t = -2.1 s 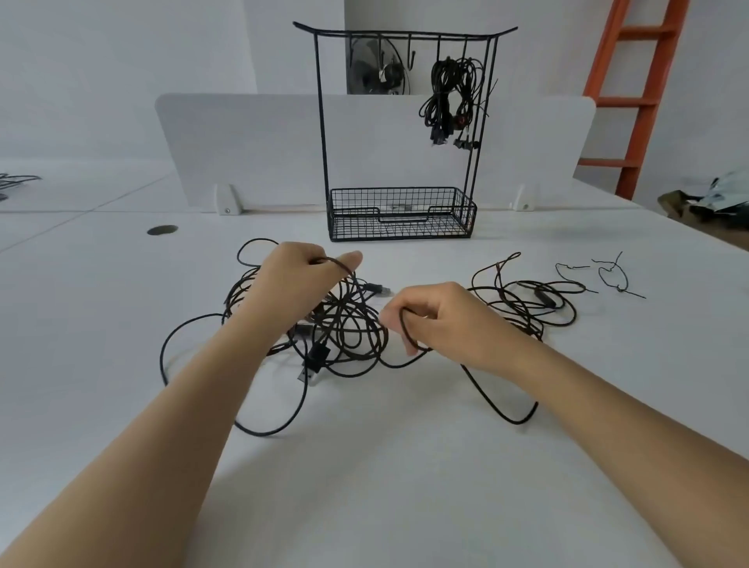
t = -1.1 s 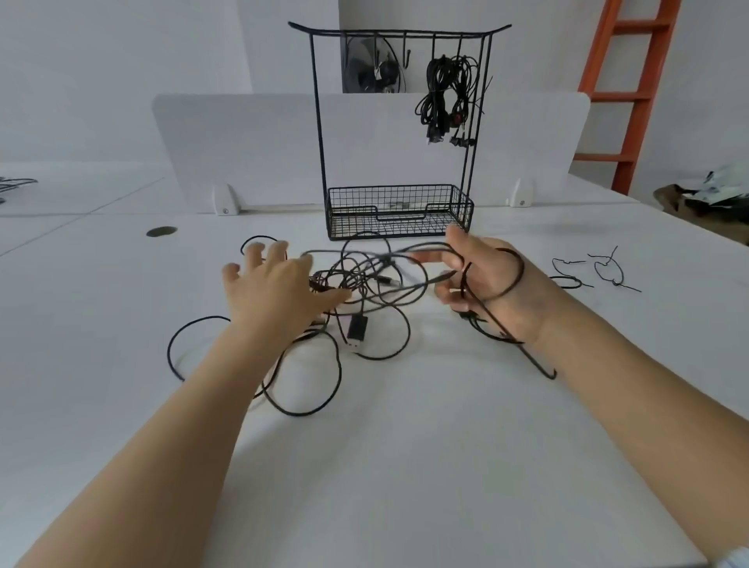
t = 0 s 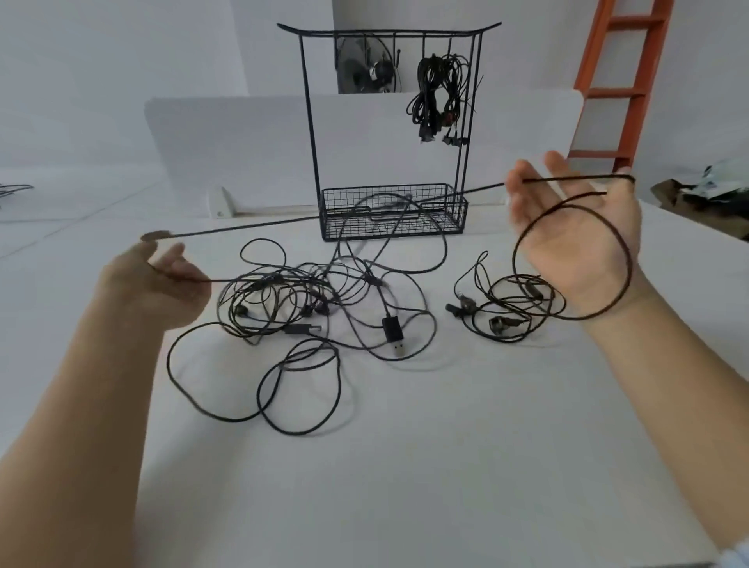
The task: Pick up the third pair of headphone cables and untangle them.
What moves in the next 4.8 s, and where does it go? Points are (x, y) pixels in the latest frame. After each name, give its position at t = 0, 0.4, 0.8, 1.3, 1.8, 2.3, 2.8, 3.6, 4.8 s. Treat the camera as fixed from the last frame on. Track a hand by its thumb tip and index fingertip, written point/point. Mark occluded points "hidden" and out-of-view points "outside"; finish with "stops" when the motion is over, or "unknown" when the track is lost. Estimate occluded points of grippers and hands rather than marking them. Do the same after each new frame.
black USB earphone cable: (515, 275) (517, 264) (524, 272) (511, 284) (477, 283) (528, 282) (505, 285) (445, 280) (467, 298)
tangled bunch of black earphone cables: (293, 314) (302, 316) (302, 316) (302, 316) (302, 316) (308, 321) (317, 335) (321, 336) (333, 328)
left hand: (182, 235)/(182, 241) (246, 228)/(244, 182) (328, 249)/(276, 191) (222, 174)/(261, 189) (288, 184)/(338, 195) (278, 249)/(314, 247) (347, 251)/(383, 295) (369, 267)/(391, 282) (371, 264)/(383, 248)
right hand: (606, 161)/(539, 163) (637, 154)/(569, 208) (612, 147)/(529, 196) (547, 218)/(531, 180) (467, 197)/(456, 232) (619, 162)/(605, 145) (369, 301)/(380, 320) (427, 229)/(411, 248) (477, 222)/(457, 240)

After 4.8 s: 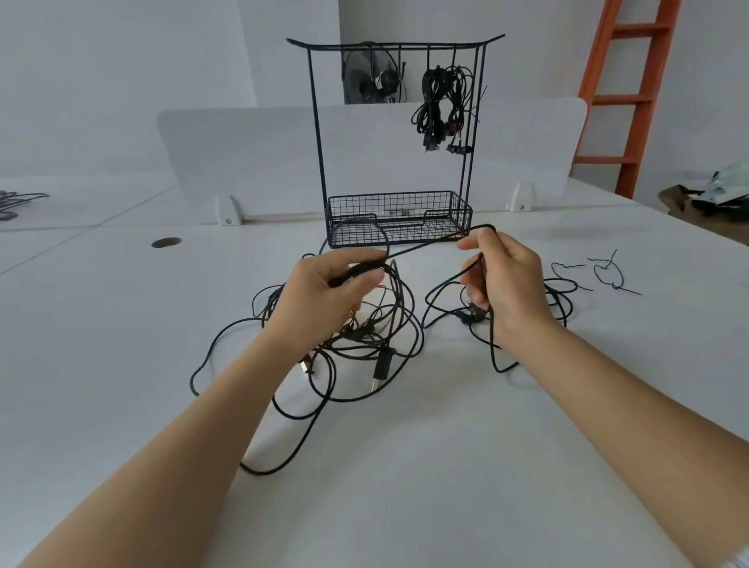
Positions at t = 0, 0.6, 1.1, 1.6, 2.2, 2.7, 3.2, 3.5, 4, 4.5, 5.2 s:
black USB earphone cable: (470, 305) (467, 296) (474, 296) (486, 299) (498, 307) (505, 308) (536, 318) (516, 324) (474, 330) (453, 339) (468, 354)
tangled bunch of black earphone cables: (339, 334) (334, 336) (324, 334) (304, 320) (251, 315) (267, 332) (237, 316) stops
left hand: (376, 271)/(388, 256) (356, 270)/(354, 249) (343, 252)/(335, 262) (286, 262)/(276, 236) (195, 271)/(199, 262) (257, 205)/(253, 234) (472, 325)/(473, 318) (387, 234)/(383, 224) (358, 235)/(394, 308) (326, 256)/(341, 282) (356, 251)/(332, 279)
right hand: (481, 230)/(460, 247) (460, 235)/(440, 260) (464, 233)/(442, 262) (515, 214)/(489, 220) (508, 215)/(482, 233) (441, 262)/(434, 295) (490, 294)/(498, 347) (463, 317)/(478, 358) (419, 283)/(422, 307) (401, 314)/(412, 339) (429, 358)/(428, 363)

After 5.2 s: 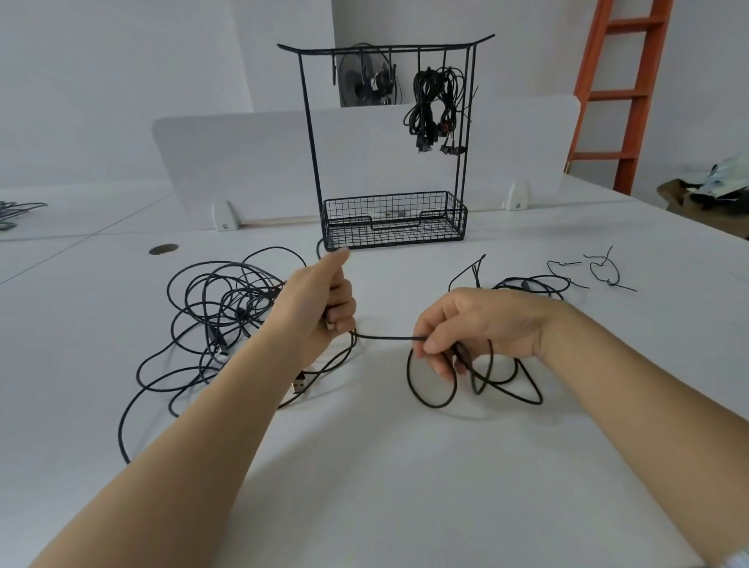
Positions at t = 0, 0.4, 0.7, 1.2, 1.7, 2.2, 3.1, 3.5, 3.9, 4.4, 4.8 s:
black USB earphone cable: (462, 354) (467, 322) (456, 329) (460, 331) (464, 334) (459, 348) (460, 360) (441, 348) (440, 330) (452, 328) (457, 324)
left hand: (349, 253)/(326, 283) (327, 243)/(364, 264) (318, 232)/(351, 228) (418, 326)/(401, 377) (362, 264)/(404, 288) (349, 242)/(389, 235) (392, 280)/(396, 299) (287, 239)/(297, 288) (381, 282)/(360, 306) (415, 304)/(371, 339) (351, 243)/(398, 255)
right hand: (423, 359)/(422, 364) (428, 278)/(434, 296) (422, 267)/(416, 286) (414, 269)/(419, 283) (428, 257)/(431, 274) (392, 287)/(391, 312) (387, 302)/(401, 331) (389, 335)/(407, 346) (430, 288)/(432, 296) (414, 284)/(421, 288) (413, 282)/(419, 290)

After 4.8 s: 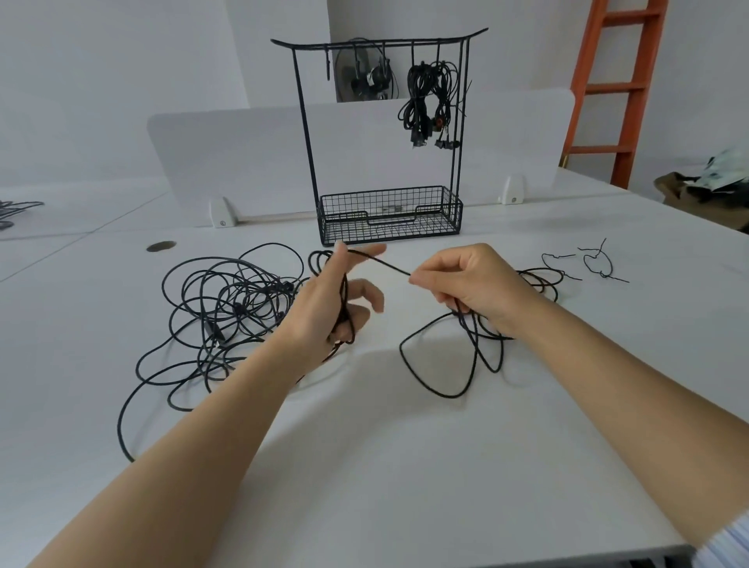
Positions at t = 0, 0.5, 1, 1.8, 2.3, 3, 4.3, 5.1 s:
black USB earphone cable: (451, 316) (438, 320) (402, 316) (402, 284) (396, 308) (392, 317) (347, 324) (325, 311)
left hand: (346, 238)/(392, 250) (316, 231)/(323, 280) (429, 300)/(376, 337) (308, 234)/(364, 248) (308, 232)/(305, 282) (417, 322)/(370, 346) (303, 235)/(309, 286) (291, 217)/(299, 275)
right hand: (408, 276)/(413, 283) (402, 303)/(401, 303) (422, 276)/(406, 266) (403, 290)/(398, 298) (423, 312)/(429, 314) (408, 309)/(411, 306) (393, 296)/(390, 309) (376, 327)/(385, 339)

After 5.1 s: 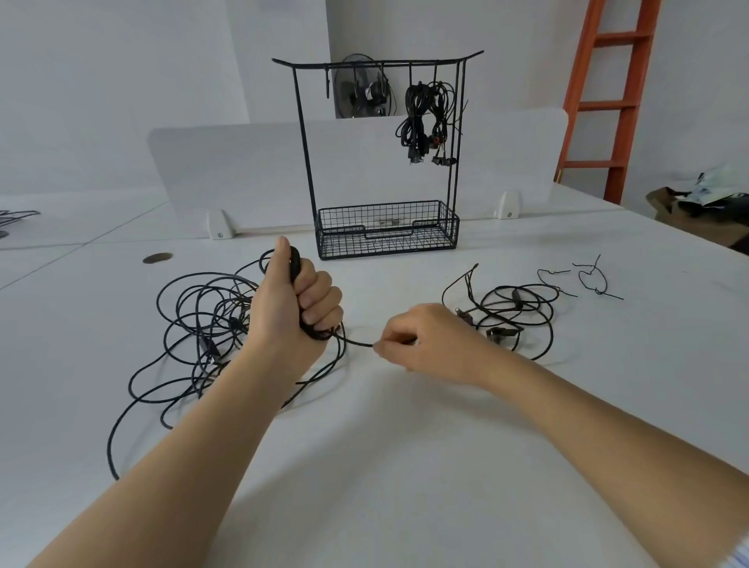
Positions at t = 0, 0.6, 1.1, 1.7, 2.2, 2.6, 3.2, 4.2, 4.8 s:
black USB earphone cable: (322, 328) (380, 331) (347, 310) (323, 321) (372, 329) (382, 342) (331, 320) (365, 318) (294, 310)
left hand: (289, 234)/(297, 293) (411, 352)/(367, 364) (357, 260)/(351, 309) (296, 252)/(307, 298) (428, 343)/(369, 354) (418, 328)/(378, 361) (311, 254)/(326, 298) (384, 274)/(373, 331) (256, 231)/(272, 279)
right hand: (373, 343)/(382, 355) (385, 325)/(383, 326) (406, 283)/(406, 294) (397, 299)/(398, 304) (406, 301)/(407, 306) (405, 309)/(406, 310) (371, 342)/(391, 354) (434, 294)/(431, 298) (426, 282)/(423, 286)

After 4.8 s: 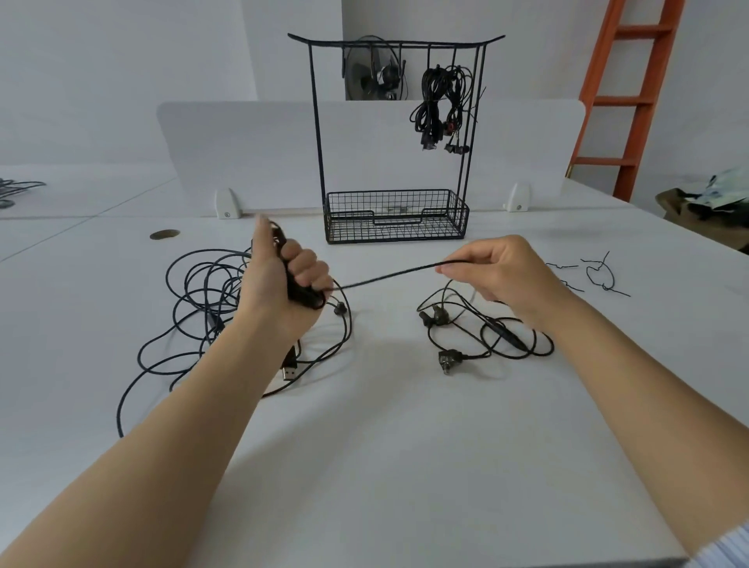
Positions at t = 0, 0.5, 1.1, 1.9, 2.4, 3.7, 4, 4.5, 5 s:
black USB earphone cable: (304, 290) (401, 335) (348, 298) (355, 322) (388, 332) (344, 318) (385, 333) (350, 296) (332, 301)
left hand: (268, 209)/(284, 258) (438, 350)/(382, 365) (333, 230)/(382, 249) (406, 278)/(371, 315) (425, 343)/(375, 354) (392, 267)/(363, 301) (434, 345)/(373, 360) (350, 231)/(394, 260) (325, 231)/(331, 271)
right hand: (437, 268)/(433, 273) (416, 302)/(410, 297) (396, 304)/(398, 316) (405, 316)/(404, 314) (403, 323)/(408, 324) (429, 269)/(420, 262) (410, 293)/(400, 292) (409, 281)/(422, 297) (413, 295)/(397, 291)

